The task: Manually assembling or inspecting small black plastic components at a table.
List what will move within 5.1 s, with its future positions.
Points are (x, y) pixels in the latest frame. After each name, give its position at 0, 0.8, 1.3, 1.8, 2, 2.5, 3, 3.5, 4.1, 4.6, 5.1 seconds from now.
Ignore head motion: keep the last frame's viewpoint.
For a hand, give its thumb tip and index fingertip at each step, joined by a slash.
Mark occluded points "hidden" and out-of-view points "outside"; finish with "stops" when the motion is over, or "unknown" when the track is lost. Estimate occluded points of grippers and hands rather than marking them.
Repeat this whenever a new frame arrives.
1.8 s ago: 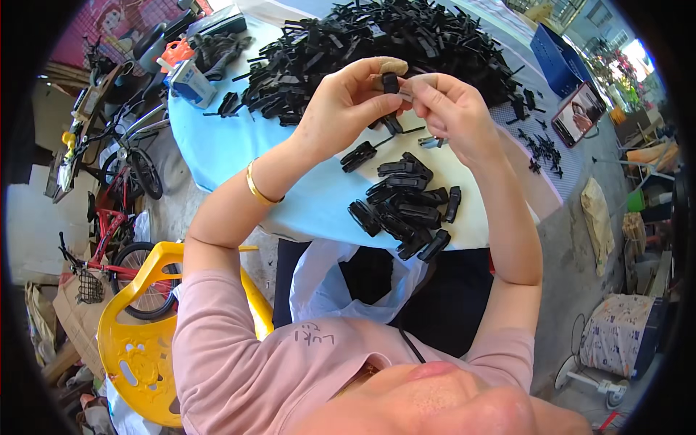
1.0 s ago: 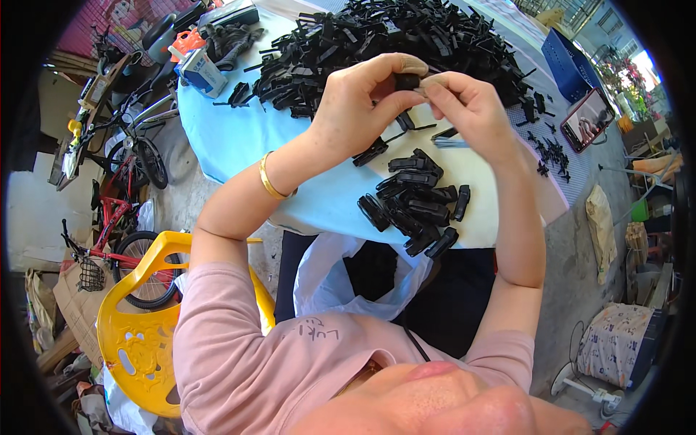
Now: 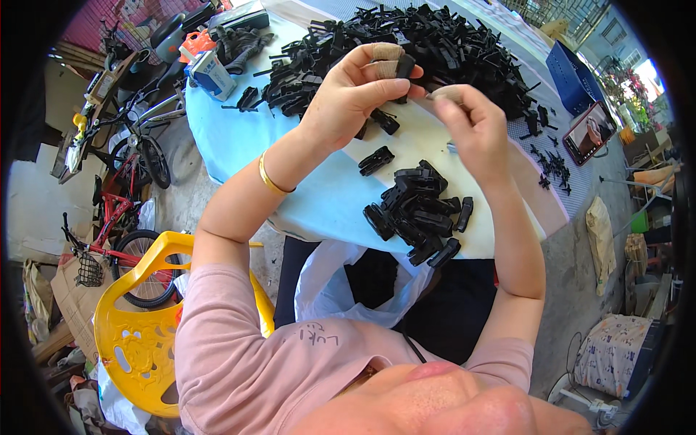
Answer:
small metal trimming blade: (428, 97) (422, 98) (423, 96) (448, 102) (441, 103) (422, 99) (418, 102) (430, 99) (421, 114) (432, 101) (419, 101)
black plastic clip: (403, 74) (411, 94) (414, 89) (416, 105) (420, 106) (411, 92) (405, 97) (390, 166) stops
black plastic clip: hidden hidden hidden hidden hidden hidden hidden (396, 95) (414, 85) (421, 90) (407, 97)
left hand: (399, 83)/(406, 51) (417, 107)/(419, 80) (417, 101)/(420, 80) (411, 94)/(430, 82) (428, 127)/(435, 90) (419, 109)/(422, 79) (408, 114)/(407, 87) (382, 126)/(399, 120) (414, 93)/(417, 65) (418, 107)/(422, 74) (416, 109)/(413, 89)
right hand: (432, 104)/(429, 100) (429, 100)/(425, 109) (424, 99)/(417, 110) (429, 108)/(443, 96) (425, 105)/(431, 99) (428, 101)/(416, 99) (423, 101)/(412, 106) (437, 96)/(428, 96) (419, 122)/(423, 107) (437, 95)/(434, 92) (422, 102)/(416, 108)

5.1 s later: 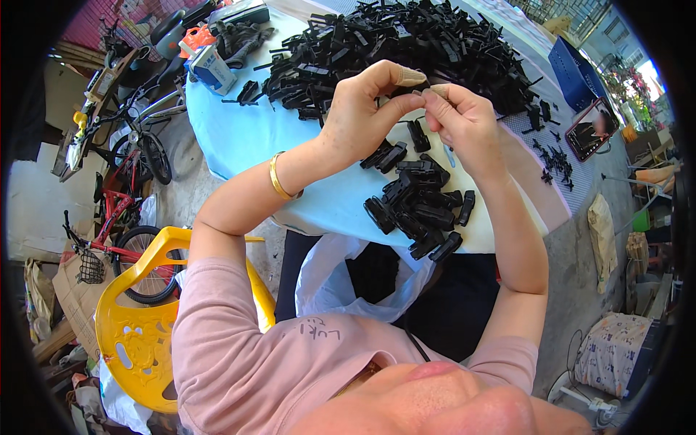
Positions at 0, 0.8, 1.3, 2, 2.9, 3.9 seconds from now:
small metal trimming blade: (421, 94) (445, 93) (423, 92) (427, 96) hidden (420, 94)
black plastic clip: (409, 89) (423, 102) (410, 83) (413, 91) (407, 161) (407, 161)
black plastic clip: (419, 135) (419, 135) (419, 135) (419, 135) (419, 84) (401, 93)
left hand: (418, 102)/(415, 81) (422, 106)/(436, 79) (421, 104)/(425, 71) (422, 110)/(423, 84) (426, 126)/(428, 51) (417, 104)/(415, 81)
right hand: (424, 94)/(418, 101) (428, 103)/(438, 86) (429, 93)/(418, 90) (435, 96)/(426, 96) (418, 103)/(416, 107) (425, 95)/(416, 100)

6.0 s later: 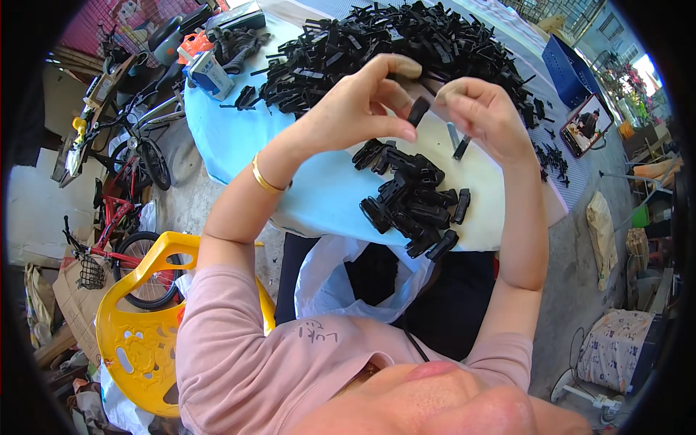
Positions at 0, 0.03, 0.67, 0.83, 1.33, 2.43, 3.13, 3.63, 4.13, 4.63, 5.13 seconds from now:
small metal trimming blade: hidden hidden (419, 91) (430, 91) (422, 94) (415, 89) (423, 88) (424, 86) (423, 87) (441, 95) (422, 87)
black plastic clip: (418, 112) (412, 123) (408, 141) stops
black plastic clip: hidden hidden hidden (395, 75) (414, 61) (408, 80) (415, 75) (414, 80) (406, 84) (406, 84) (406, 76)
left hand: (415, 118)/(415, 90) (412, 118)/(414, 93) (395, 102)/(401, 90) (406, 85)/(407, 68) (414, 82)/(412, 38) (415, 100)/(414, 70) (416, 90)/(418, 69) (422, 97)/(418, 72) (417, 93)/(414, 73) (401, 73)/(417, 54) (417, 94)/(418, 65)
right hand: (439, 103)/(431, 104) (444, 98)/(435, 99) (423, 99)/(426, 94) (415, 110)/(421, 91) (425, 96)/(435, 92) (420, 94)/(419, 92) (433, 88)/(423, 82) (432, 88)/(423, 81) (427, 89)/(418, 86) (423, 101)/(434, 88) (434, 86)/(420, 85)

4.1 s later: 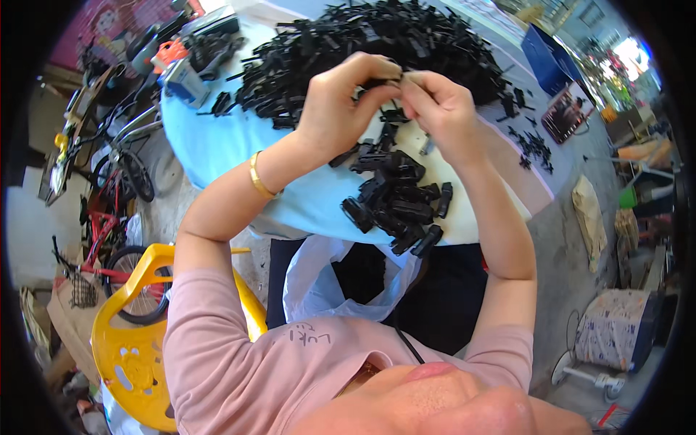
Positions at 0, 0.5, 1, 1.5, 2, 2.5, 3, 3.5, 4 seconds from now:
small metal trimming blade: (400, 83) (419, 90) (399, 83) (396, 86) (399, 95) (402, 105) (398, 85) (394, 88) (405, 89)
black plastic clip: (383, 80) (382, 80) (382, 73) (380, 82) (411, 123) (440, 169) stops
black plastic clip: hidden hidden hidden hidden hidden (383, 96) (380, 74) (379, 82) (374, 101)
left hand: (393, 90)/(390, 69) (377, 70)/(393, 50) (393, 90)/(394, 61) (393, 96)/(389, 70) (403, 179)/(422, 141) (383, 81)/(404, 77) (391, 90)/(390, 62) (391, 95)/(387, 74) (399, 110)/(392, 55)
right hand: (404, 85)/(395, 82) (400, 97)/(411, 83) (411, 81)/(397, 80) (400, 90)/(388, 88) (407, 124)/(404, 110) (405, 103)/(397, 84) (410, 82)/(397, 81) (400, 86)/(389, 87) (397, 97)/(400, 86)

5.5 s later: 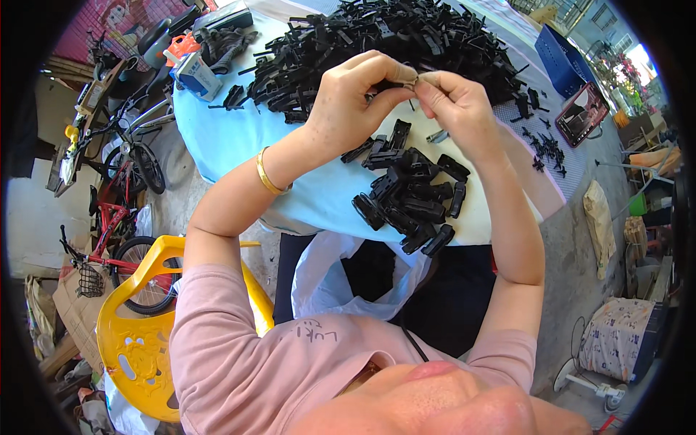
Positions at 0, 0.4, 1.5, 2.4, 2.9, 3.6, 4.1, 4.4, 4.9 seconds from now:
small metal trimming blade: (414, 86) (412, 85) (405, 83) (422, 86) (435, 84) (407, 84) (429, 67) (406, 82) (416, 76)
black plastic clip: (394, 85) (410, 148) hidden hidden hidden hidden hidden hidden hidden
black plastic clip: hidden hidden (397, 74) (380, 63) (409, 98) (390, 82) hidden hidden hidden
left hand: (409, 93)/(409, 74) (419, 159)/(425, 152) (407, 91)/(390, 56) (369, 50)/(391, 46) (414, 108)/(422, 77) (401, 93)/(398, 69) (417, 129)/(428, 103) (389, 101)/(403, 89) (408, 77)/(415, 57)
right hand: (419, 83)/(412, 88) (414, 105)/(417, 97) (418, 83)/(409, 86) (410, 93)/(416, 77) (411, 84)/(420, 77) (411, 88)/(398, 87) (442, 69)/(432, 67) (414, 87)/(412, 80) (414, 86)/(420, 76)

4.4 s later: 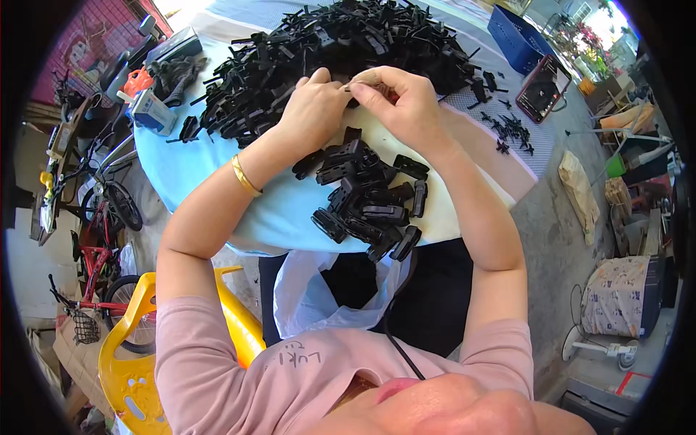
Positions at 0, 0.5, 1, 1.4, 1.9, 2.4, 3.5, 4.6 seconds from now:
small metal trimming blade: (349, 87) (358, 80) (367, 73) (353, 84) (353, 87) (376, 84) (351, 89) (347, 105)
black plastic clip: hidden (348, 78) (352, 77) (343, 79) (339, 83) (341, 86) (333, 87) hidden
left hand: (339, 109)/(351, 94) (349, 83)/(356, 61) (353, 93)/(351, 76) (349, 94)/(345, 76) (348, 93)/(344, 70) (333, 85)/(347, 61) (349, 102)/(346, 78) (327, 105)/(336, 90)
right hand: (358, 91)/(356, 84) (354, 91)/(359, 79) (371, 74)/(368, 74) (360, 86)/(355, 88) (353, 89)/(351, 90) (361, 96)/(368, 83) (361, 87)/(348, 91) (350, 117)/(346, 103)

